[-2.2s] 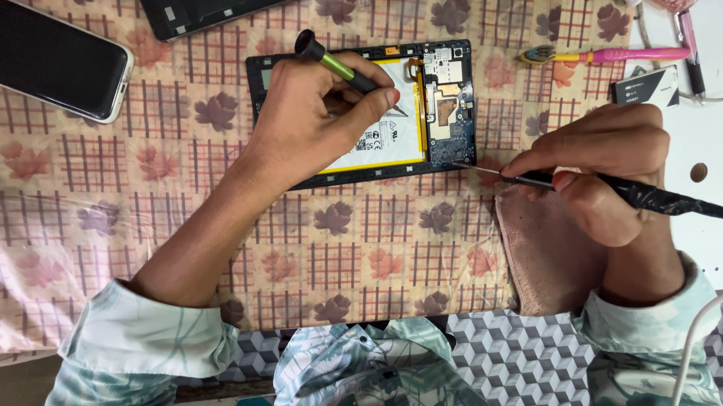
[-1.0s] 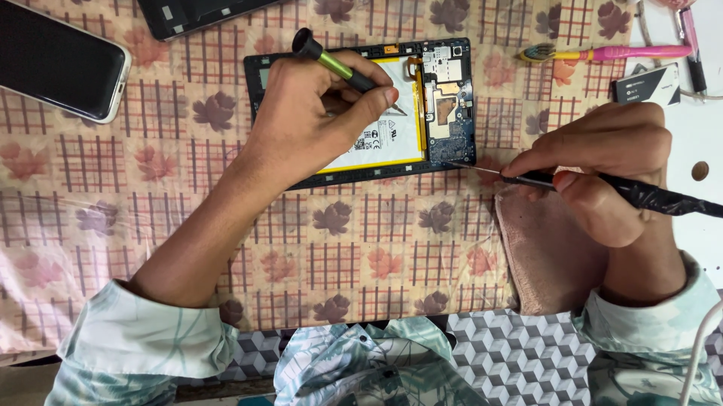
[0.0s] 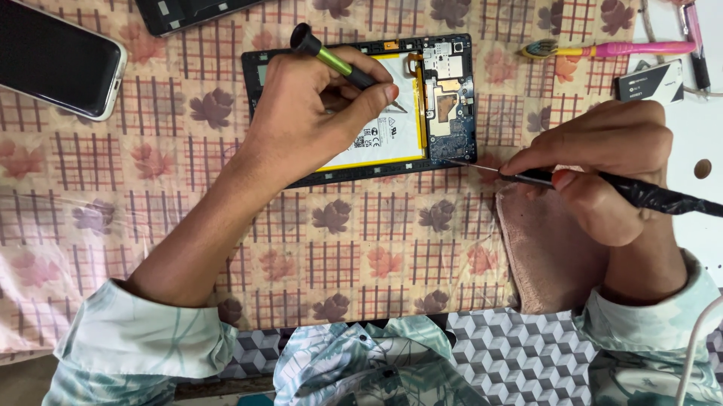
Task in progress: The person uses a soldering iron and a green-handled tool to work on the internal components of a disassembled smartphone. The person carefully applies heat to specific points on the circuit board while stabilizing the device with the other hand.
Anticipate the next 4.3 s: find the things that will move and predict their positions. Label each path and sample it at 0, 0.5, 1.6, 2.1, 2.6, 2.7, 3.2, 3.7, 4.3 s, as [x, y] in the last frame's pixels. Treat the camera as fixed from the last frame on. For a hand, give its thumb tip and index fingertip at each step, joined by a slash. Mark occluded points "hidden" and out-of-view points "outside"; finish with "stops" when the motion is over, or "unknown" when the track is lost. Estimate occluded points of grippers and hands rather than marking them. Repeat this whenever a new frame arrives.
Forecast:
right hand: [568, 158]/[523, 150] [569, 161]/[521, 149] [574, 157]/[526, 145] [573, 159]/[526, 146] [574, 163]/[527, 147] stops

